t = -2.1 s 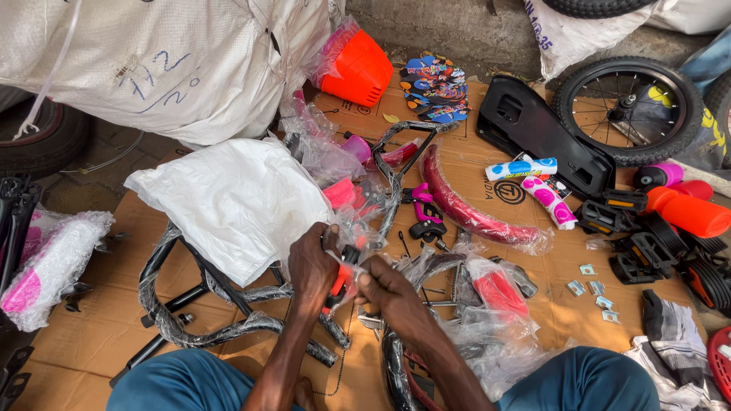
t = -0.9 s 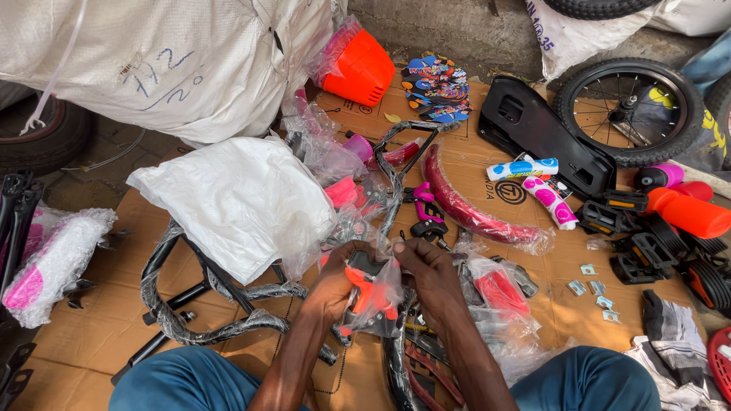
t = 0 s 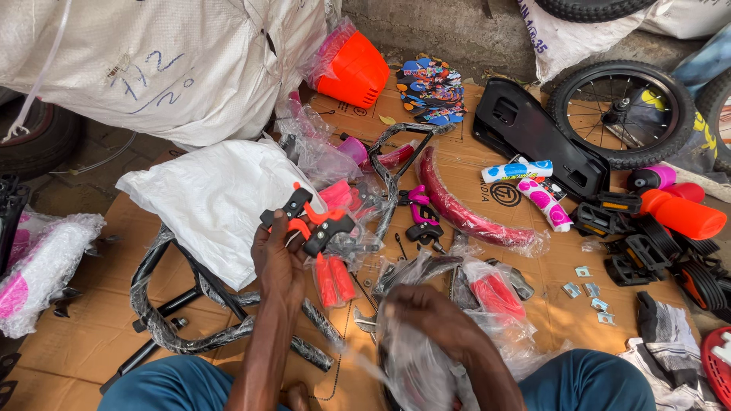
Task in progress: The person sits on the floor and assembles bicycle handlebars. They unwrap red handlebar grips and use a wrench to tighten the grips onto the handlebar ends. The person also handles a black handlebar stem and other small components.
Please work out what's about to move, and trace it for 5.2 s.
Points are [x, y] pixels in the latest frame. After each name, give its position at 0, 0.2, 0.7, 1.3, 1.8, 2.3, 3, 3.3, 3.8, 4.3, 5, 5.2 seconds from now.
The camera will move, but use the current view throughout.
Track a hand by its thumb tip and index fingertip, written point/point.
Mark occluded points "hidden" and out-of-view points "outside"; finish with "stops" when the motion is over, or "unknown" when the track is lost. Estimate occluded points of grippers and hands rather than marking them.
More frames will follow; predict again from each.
orange and black brake lever: [294, 215] [326, 225] [343, 245] [359, 251] [415, 244] [470, 236] stops
orange and black brake lever: [326, 228] [358, 247] [368, 280] [440, 228] [450, 217] [445, 211] stops
clear plastic bag for orange levers: [409, 348] [405, 384] stops
pair of red and black brake levers: [361, 205] [361, 205] [361, 205] [361, 205] [361, 205] [361, 196] [379, 240] [364, 247] [368, 263] [405, 229] [430, 226] [430, 226]
clear plastic bag for red levers: [361, 205] [361, 205] [361, 205] [361, 205] [361, 205] [361, 196] [373, 233] [365, 231] [361, 234] [389, 243] [494, 170] [501, 179]
left hand: [279, 212]/[285, 215] [322, 218]/[324, 219] [369, 249]/[373, 226] [378, 232]/[358, 235] [332, 228]/[335, 233] [319, 230]/[326, 234] [374, 244]/[376, 249] [369, 244]/[368, 247] [369, 244]/[370, 252] [336, 235]/[341, 231] [373, 245]/[379, 246] [362, 245]/[366, 245]
right hand: [377, 307]/[376, 312] [392, 264]/[403, 246] [387, 275]/[378, 266] [425, 254]/[450, 237] [439, 227]/[449, 219] [381, 198]/[379, 191] [417, 231]/[410, 235] [383, 249]/[387, 242] [379, 248]/[380, 246] [430, 236]/[430, 227] [491, 185]/[492, 177] [529, 170]/[534, 165]

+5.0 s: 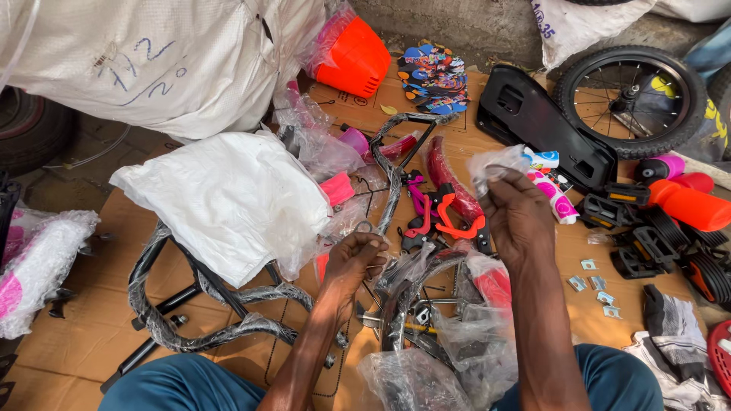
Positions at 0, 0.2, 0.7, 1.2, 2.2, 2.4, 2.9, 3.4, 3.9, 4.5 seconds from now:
clear plastic bag for red levers: [498, 167] [505, 176] [557, 239] [548, 264] [548, 317] [546, 350] [539, 340] stops
orange handlebar grip: [340, 277] [340, 277] [340, 277] [340, 277] [340, 277] [339, 260] [359, 268] [358, 267] [361, 270] [355, 264]
orange handlebar grip: [351, 275] [351, 275] [351, 275] [351, 275] [351, 275] [351, 255] [371, 258] [378, 251] [366, 267] [359, 260]
clear plastic bag for orange grips: [346, 277] [346, 277] [346, 277] [346, 277] [346, 277] [344, 255] [359, 256] [354, 241] [353, 236] [348, 236]
left hand: [374, 244]/[380, 245] [363, 244]/[367, 244] [333, 246]/[325, 241] [322, 245]/[316, 241] [325, 249]/[318, 256] [330, 234]/[322, 241] [353, 246]/[347, 237] [351, 228]/[350, 236] [367, 243]/[363, 251] [365, 237]/[367, 250]
right hand: [494, 182]/[495, 173] [533, 166]/[539, 161] [589, 187]/[591, 186] [528, 194]/[531, 194] [532, 368]/[520, 352] [504, 398]/[498, 387] [434, 330]/[435, 303] [374, 256]/[372, 248] [368, 247]/[368, 239] [374, 230]/[376, 226]

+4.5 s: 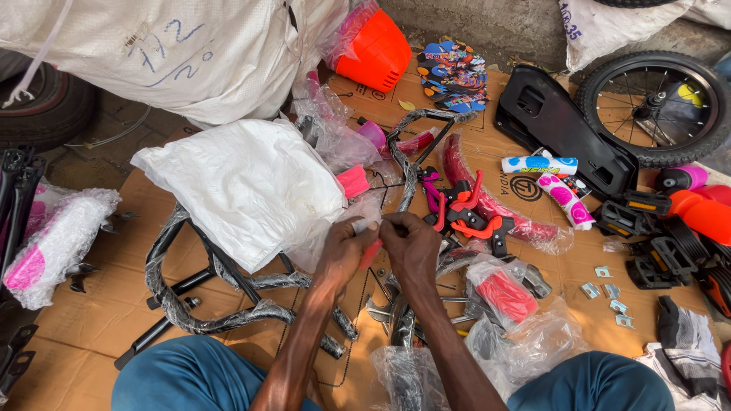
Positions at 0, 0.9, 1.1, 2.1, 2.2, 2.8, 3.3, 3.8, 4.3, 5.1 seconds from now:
orange handlebar grip: [370, 251] [385, 226] [395, 270] [363, 218] [383, 225] [390, 227] [401, 268] [381, 248] stops
orange handlebar grip: [375, 248] [399, 221] [399, 273] [375, 220] [390, 223] [394, 252] [400, 280] [402, 254] stops
clear plastic bag for orange grips: [365, 223] [407, 227] [408, 279] [453, 335] stops
clear bag of small black parts: [376, 228] [376, 228] [376, 228] [376, 228] [376, 228] [376, 228] [376, 228] [374, 216] [376, 256] [360, 259]
left hand: [380, 226]/[381, 240] [360, 223]/[370, 223] [349, 208]/[363, 216] [382, 234]/[380, 207] [385, 239]/[386, 208] [391, 239]/[373, 211] [289, 198]/[281, 212] [351, 217]/[338, 202] [375, 269]/[364, 261] [285, 219]/[273, 195]
right hand: [388, 220]/[390, 216] [432, 219]/[431, 212] [418, 229]/[418, 225] [429, 218]/[429, 198] [406, 234]/[398, 207] [405, 240]/[401, 223] [423, 270]/[406, 245] [394, 208]/[394, 210] [402, 239]/[404, 235] [366, 193]/[367, 190]

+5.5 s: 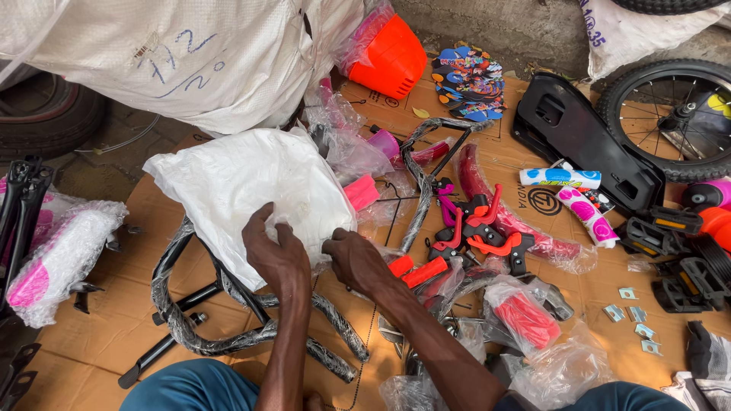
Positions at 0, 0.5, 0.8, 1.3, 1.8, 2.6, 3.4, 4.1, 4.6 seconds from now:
pair of pink handlebar grips: [361, 193] [361, 193] [363, 194] [403, 223] [416, 232] [390, 238] [406, 237] [423, 263] [429, 284]
clear plastic bag for pink grips: [361, 193] [361, 193] [363, 194] [401, 233] [413, 234] [387, 248] [404, 240] [415, 264] [426, 267]
left hand: [281, 225]/[272, 209] [260, 211]/[273, 222] [289, 211]/[286, 227] [321, 233]/[332, 216] [397, 246]/[391, 249] [401, 256]/[395, 258] [370, 233]/[379, 242] [411, 288]/[411, 246] [400, 265]/[414, 242]
right hand: [335, 260]/[329, 254] [461, 246]/[461, 245] [370, 197]/[380, 189] [426, 216]/[424, 210] [432, 230]/[435, 214] [402, 259]/[404, 252] [437, 227]/[435, 228] [443, 248]/[437, 242] [452, 263]/[429, 247]

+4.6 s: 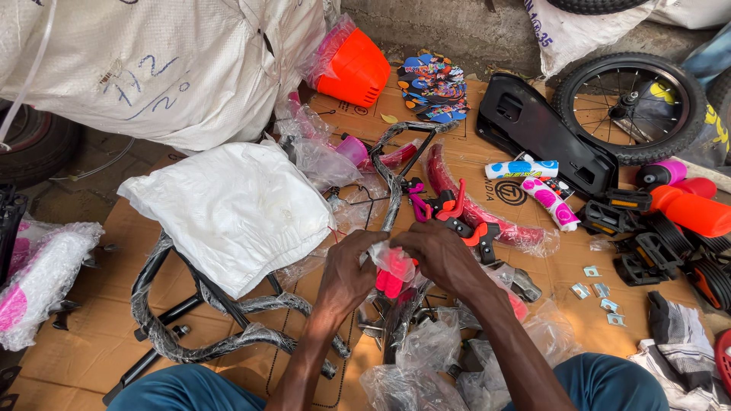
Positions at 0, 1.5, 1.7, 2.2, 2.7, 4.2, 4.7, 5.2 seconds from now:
clear plastic bag for pink grips: [388, 258] [369, 305] [369, 296] [368, 292] [363, 291] [363, 291] [370, 316] [367, 322]
pair of red handlebar grips: [514, 306] [406, 265] [402, 273] [395, 245] [389, 271] [397, 263] [390, 233] [385, 243]
clear plastic bag for red grips: [511, 299] [403, 250] [395, 261] [388, 237] [383, 241] [400, 254] [390, 263] [410, 273]
left hand: [371, 260]/[383, 236] [391, 247]/[392, 243] [389, 244]/[387, 243] [377, 242]/[375, 242] [385, 252]/[377, 248] [364, 233]/[369, 241] [391, 264]/[386, 250] [391, 255]/[394, 270]
right hand: [421, 253]/[397, 240] [403, 259]/[414, 217] [397, 270]/[407, 226] [405, 243]/[410, 236] [393, 247]/[393, 245] [396, 279]/[395, 248] [409, 255]/[407, 234] [434, 259]/[440, 265]

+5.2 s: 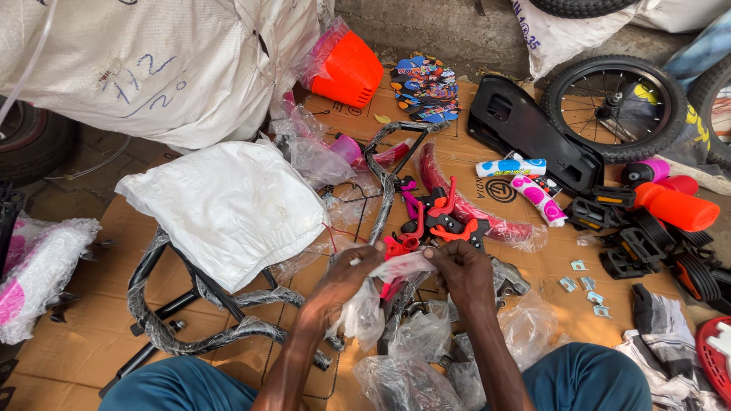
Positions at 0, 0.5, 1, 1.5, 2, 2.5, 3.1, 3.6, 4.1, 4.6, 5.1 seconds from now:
clear plastic bag for orange levers: [396, 382] [390, 394] [405, 262] [409, 253] hidden hidden hidden hidden hidden hidden hidden
clear plastic bag for pink grips: [361, 314] [325, 264] [348, 273] [411, 252] hidden hidden hidden hidden hidden hidden hidden
clear plastic bag for red grips: [402, 266] [329, 259] [351, 268] [411, 252] hidden hidden hidden hidden hidden hidden hidden
white woven sack: [226, 210] [226, 210] [226, 210] [226, 210] [226, 210] [219, 195] [214, 186] [199, 185] [292, 194] [203, 181] [203, 179]
crumpled clear plastic wrap: [319, 160] [319, 160] [319, 160] [319, 160] [319, 163] [339, 177] [352, 194] [340, 219] hidden hidden hidden
left hand: [384, 248]/[387, 264] [301, 243]/[296, 233] [313, 229]/[339, 232] [336, 231]/[341, 232] [271, 299]/[247, 237] [239, 261]/[242, 248] [156, 209]/[154, 201] [190, 207]/[155, 158] [287, 260]/[309, 201] [175, 210]/[125, 151] [170, 198]/[107, 164]
right hand: [426, 253]/[432, 259] outside/[405, 336] [424, 264]/[424, 245] [400, 258]/[416, 231] [309, 187]/[317, 165] [346, 158]/[347, 154] [355, 187]/[361, 176] [348, 211]/[362, 189] [274, 206]/[293, 169] [257, 213]/[252, 197] [330, 195]/[332, 194]

